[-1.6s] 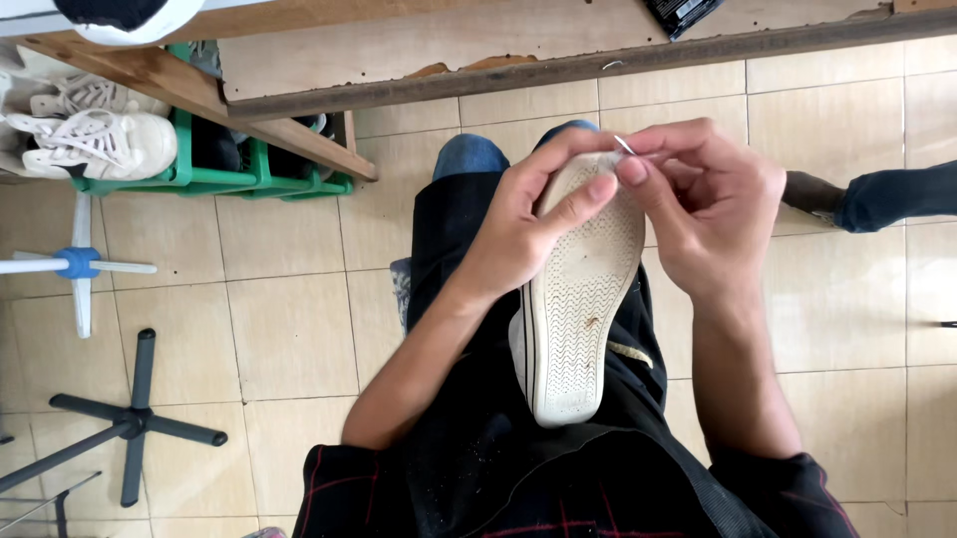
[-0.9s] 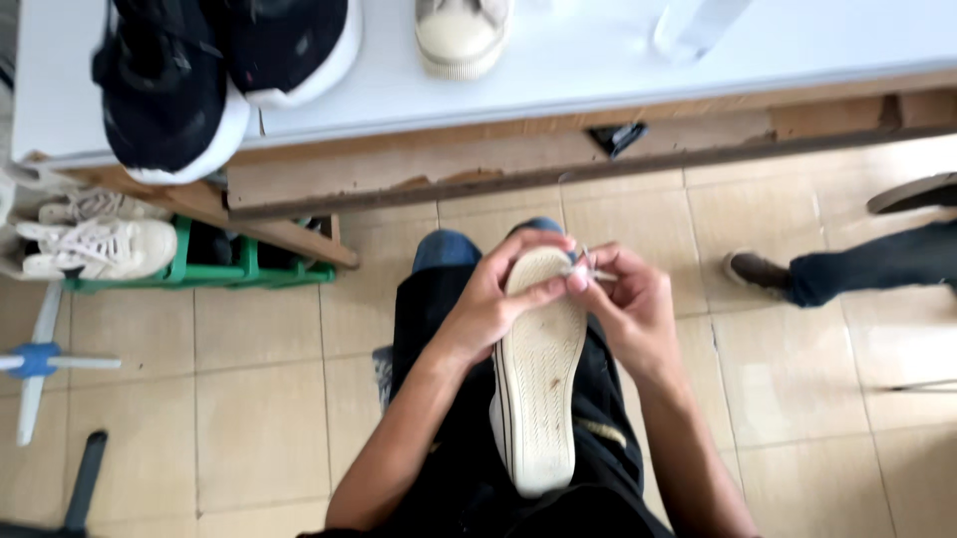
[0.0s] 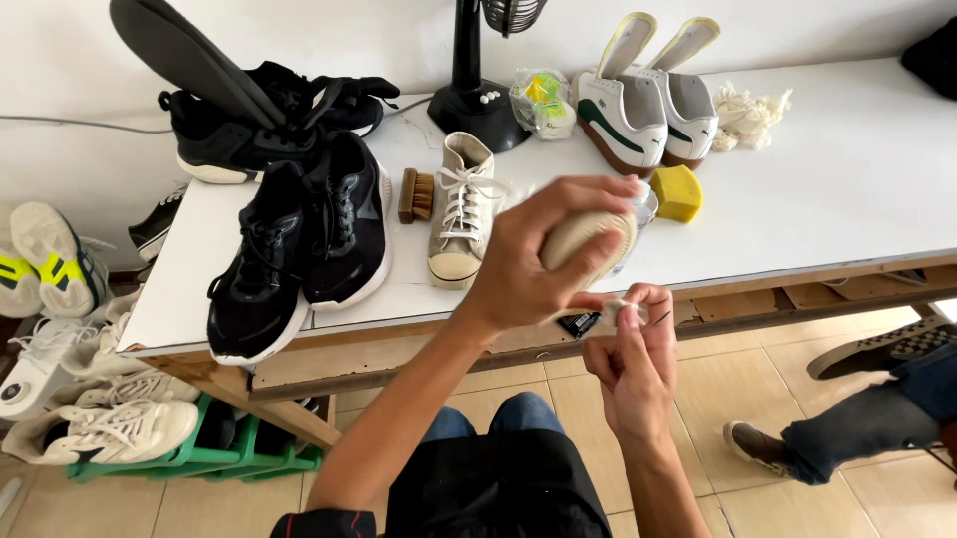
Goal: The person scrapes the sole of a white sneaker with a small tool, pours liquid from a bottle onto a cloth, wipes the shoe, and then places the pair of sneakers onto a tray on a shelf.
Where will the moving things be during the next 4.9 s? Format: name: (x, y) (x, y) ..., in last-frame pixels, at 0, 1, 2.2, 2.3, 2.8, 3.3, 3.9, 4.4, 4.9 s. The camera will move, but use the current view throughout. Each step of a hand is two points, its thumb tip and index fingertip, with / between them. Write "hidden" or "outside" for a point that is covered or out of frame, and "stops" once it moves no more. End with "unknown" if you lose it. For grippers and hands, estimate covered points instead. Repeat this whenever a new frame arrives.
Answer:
off-white canvas high-top sneaker: (586, 247) (540, 243) stops
small white cloth wad: (618, 311) (569, 377) (580, 398) (580, 390) (567, 351) (552, 390) (533, 443) hidden hidden
clear plastic bottle: (634, 217) (634, 217) (634, 217) (634, 217) (630, 322) (572, 450) (548, 484) (541, 487) (546, 466)
left hand: (617, 245)/(627, 221) (586, 394)/(578, 363) (580, 408)/(568, 402) (583, 401)/(580, 378) (550, 355)/(553, 354) (548, 415)/(582, 421) (523, 447)/(532, 450) (519, 458)/(528, 461) (515, 442)/(524, 447)
right hand: (631, 316)/(628, 323) (574, 385)/(577, 384) (604, 259)/(602, 250) (614, 227)/(649, 202) (611, 324)/(656, 291) (613, 431)/(603, 410) (594, 496)/(616, 527) (582, 480)/(563, 487) (510, 527)/(572, 434)

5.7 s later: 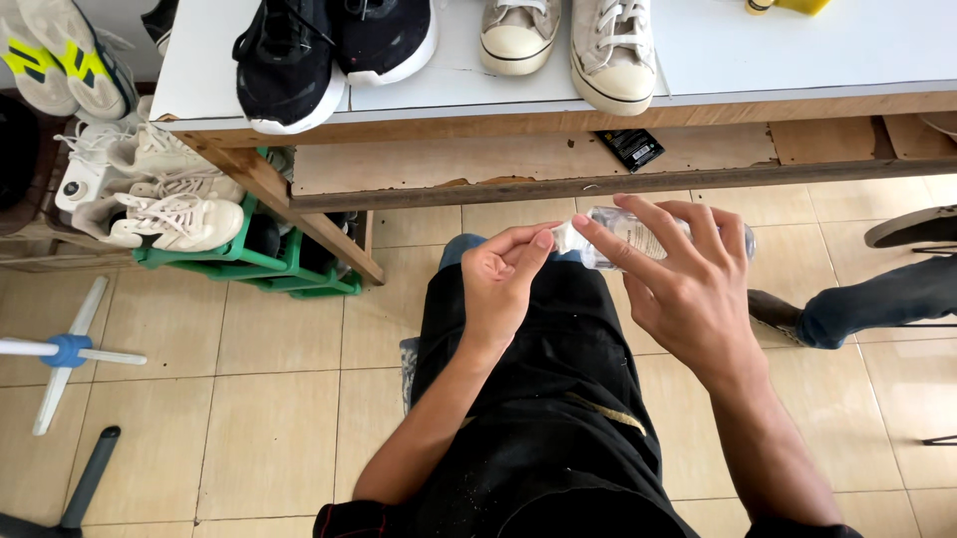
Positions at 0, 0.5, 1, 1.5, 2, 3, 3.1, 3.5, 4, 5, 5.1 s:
off-white canvas high-top sneaker: (612, 48) (612, 48) (612, 48) (612, 48) (612, 48) (612, 48) (612, 48) (612, 48) (610, 9) outside outside
small white cloth wad: (561, 236) (568, 229) (567, 244) (557, 254) (630, 138) (686, 121) (688, 125) (684, 162) (704, 231) (693, 227) (713, 246)
clear plastic bottle: (658, 239) (668, 234) (613, 256) (674, 226) (710, 102) (713, 44) (720, 51) stops
left hand: (552, 246)/(560, 235) (559, 244)/(566, 235) (588, 269)/(571, 239) (565, 266)/(561, 240) (635, 148)/(630, 143) (696, 138)/(681, 124) (700, 145)/(686, 132) (684, 178)/(680, 149) (561, 146)/(659, 86) outside outside
right hand: (644, 251)/(580, 229) (657, 238)/(568, 232) (622, 274)/(593, 245) (645, 255)/(743, 133) (698, 75)/outside outside (697, 4)/outside (663, 192)/(681, 163) (682, 237)/(707, 245) (690, 244)/(696, 229) (706, 266)/(721, 247)

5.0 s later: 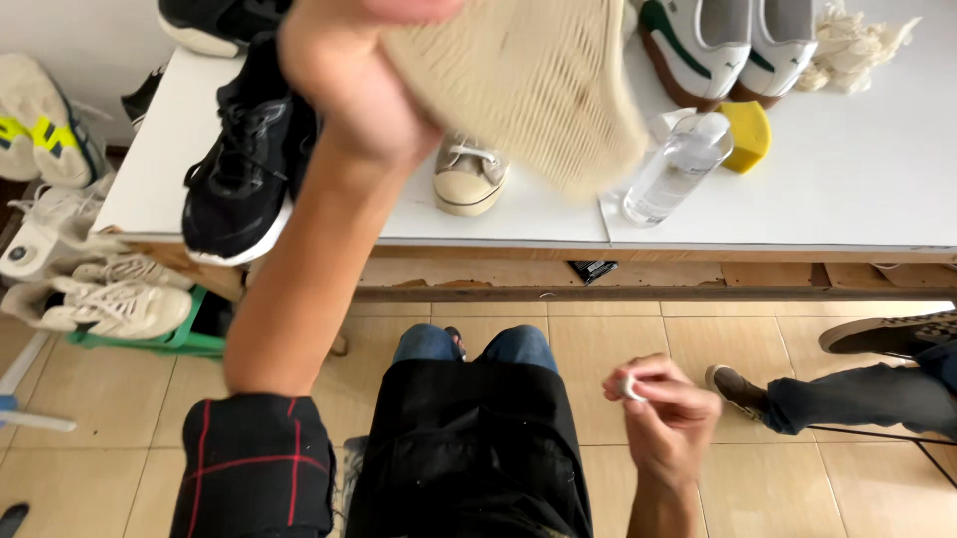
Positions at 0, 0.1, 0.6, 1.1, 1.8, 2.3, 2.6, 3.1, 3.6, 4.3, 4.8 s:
off-white canvas high-top sneaker: (523, 82) (486, 184) (490, 515) (490, 530) (493, 527) (479, 524) (485, 520) (488, 530) (496, 531) (488, 527) (494, 535)
small white cloth wad: (631, 389) (645, 423) (511, 420) hidden hidden hidden outside outside (534, 432) outside (533, 498)
left hand: (414, 12)/(410, 15) (386, 136)/(384, 167) (487, 389)/(532, 408) (488, 396)/(524, 436) (486, 396)/(534, 426) (468, 398)/(520, 438) (474, 392)/(530, 449) (482, 396)/(538, 461) (501, 395)/(532, 425) (481, 395)/(536, 452) (497, 398)/(553, 463)
right hand: (628, 405)/(633, 393) (639, 442)/(651, 428) (512, 436)/(513, 426) (528, 460)/(525, 454) (539, 481)/(547, 483) (496, 515)/(497, 506) outside outside (533, 442)/(537, 435) outside (537, 508)/(544, 502)

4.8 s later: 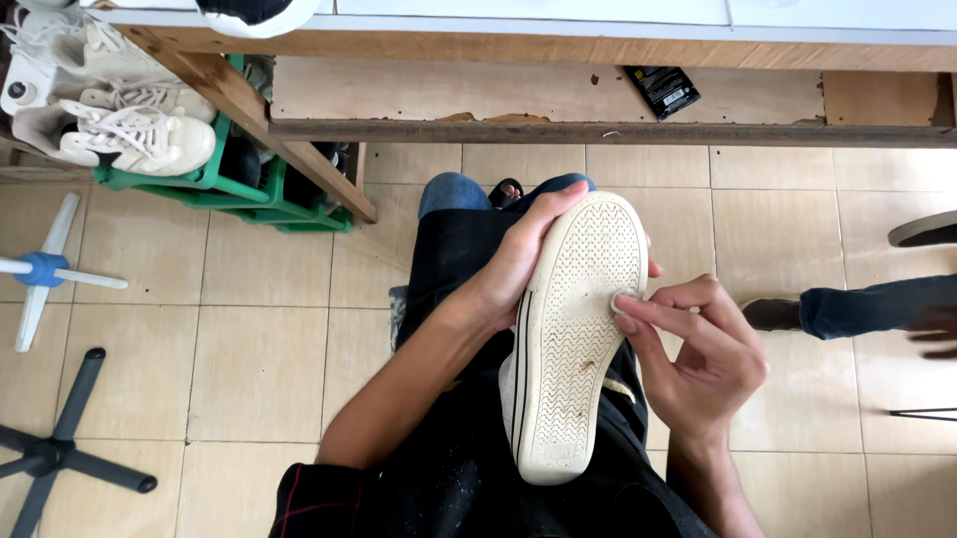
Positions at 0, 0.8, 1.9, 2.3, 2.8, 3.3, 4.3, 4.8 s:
small white cloth wad: (618, 303) (619, 300) (618, 189) (595, 188) (558, 233) (549, 291) (819, 476) (815, 478)
left hand: (587, 190)/(651, 260) (579, 189)/(645, 252) (599, 184)/(628, 226) (585, 188)/(618, 219) (595, 187)/(638, 213) (594, 191)/(649, 223) (592, 188)/(643, 221) (590, 189)/(640, 223)
right hand: (620, 313)/(632, 305) (618, 317)/(626, 304) (620, 196)/(623, 187) (600, 191)/(596, 184) (565, 244)/(563, 235) (559, 304)/(552, 302) (828, 506)/(856, 479) unknown

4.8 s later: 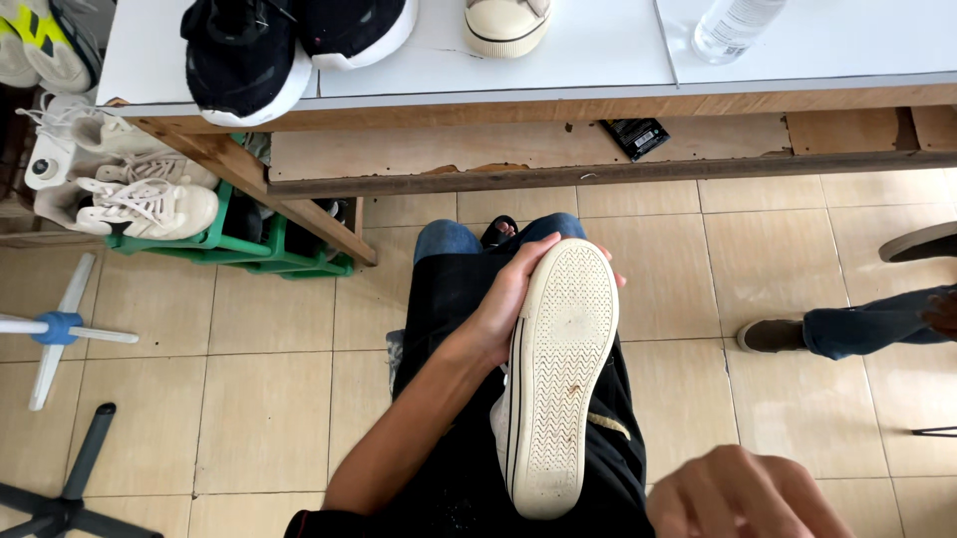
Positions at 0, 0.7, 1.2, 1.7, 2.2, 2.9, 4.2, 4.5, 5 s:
small white cloth wad: (777, 525) (781, 524) (756, 479) (636, 305) (593, 247) (550, 247) (529, 502) hidden hidden
left hand: (561, 241)/(610, 271) (565, 236)/(614, 265) (564, 239)/(613, 267) (567, 239)/(618, 265) (565, 238)/(612, 270) (558, 239)/(596, 268) (536, 265)/(577, 286) stops

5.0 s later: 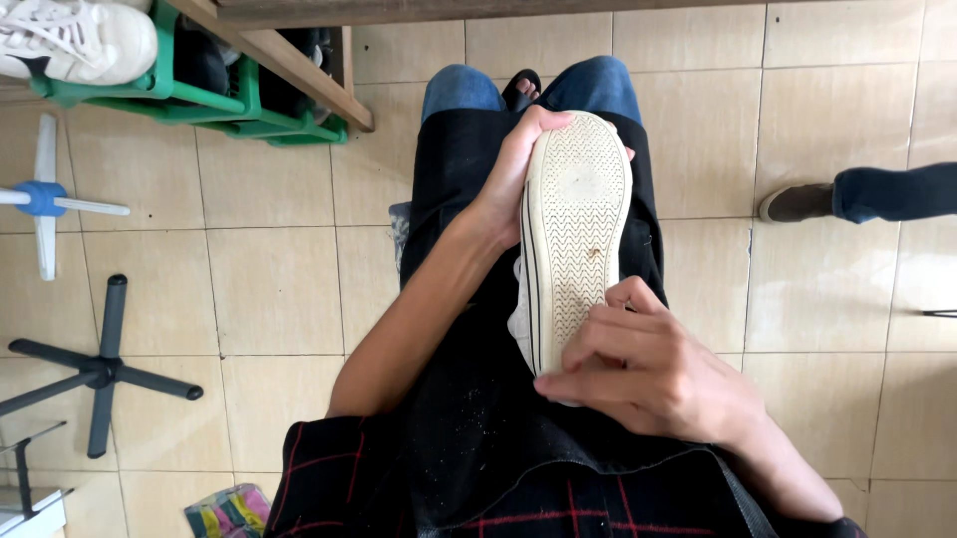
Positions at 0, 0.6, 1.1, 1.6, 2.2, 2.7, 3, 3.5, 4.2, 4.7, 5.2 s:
off-white canvas high-top sneaker: (573, 254) (571, 251) (585, 243) (587, 241) (574, 229) (581, 228) (581, 235) (572, 239) (565, 238) (549, 237) (548, 238)
left hand: (567, 126)/(619, 149) (588, 104)/(620, 106) (611, 59)/(653, 78) (579, 55)/(641, 90) (562, 67)/(623, 90) (564, 66)/(632, 95) (562, 71)/(624, 99) (586, 107)/(622, 94) (586, 99)/(608, 84) (529, 123)/(580, 125) (520, 119)/(571, 122)
right hand: (559, 397)/(544, 399) (609, 269)/(605, 272) (628, 260)/(629, 261) (578, 85)/(577, 65) (644, 112)/(630, 102) (587, 205)/(570, 218) (581, 235)/(582, 236) (618, 223)/(620, 229) (562, 285)/(548, 297) (589, 369)/(564, 376) (613, 372)/(580, 377)

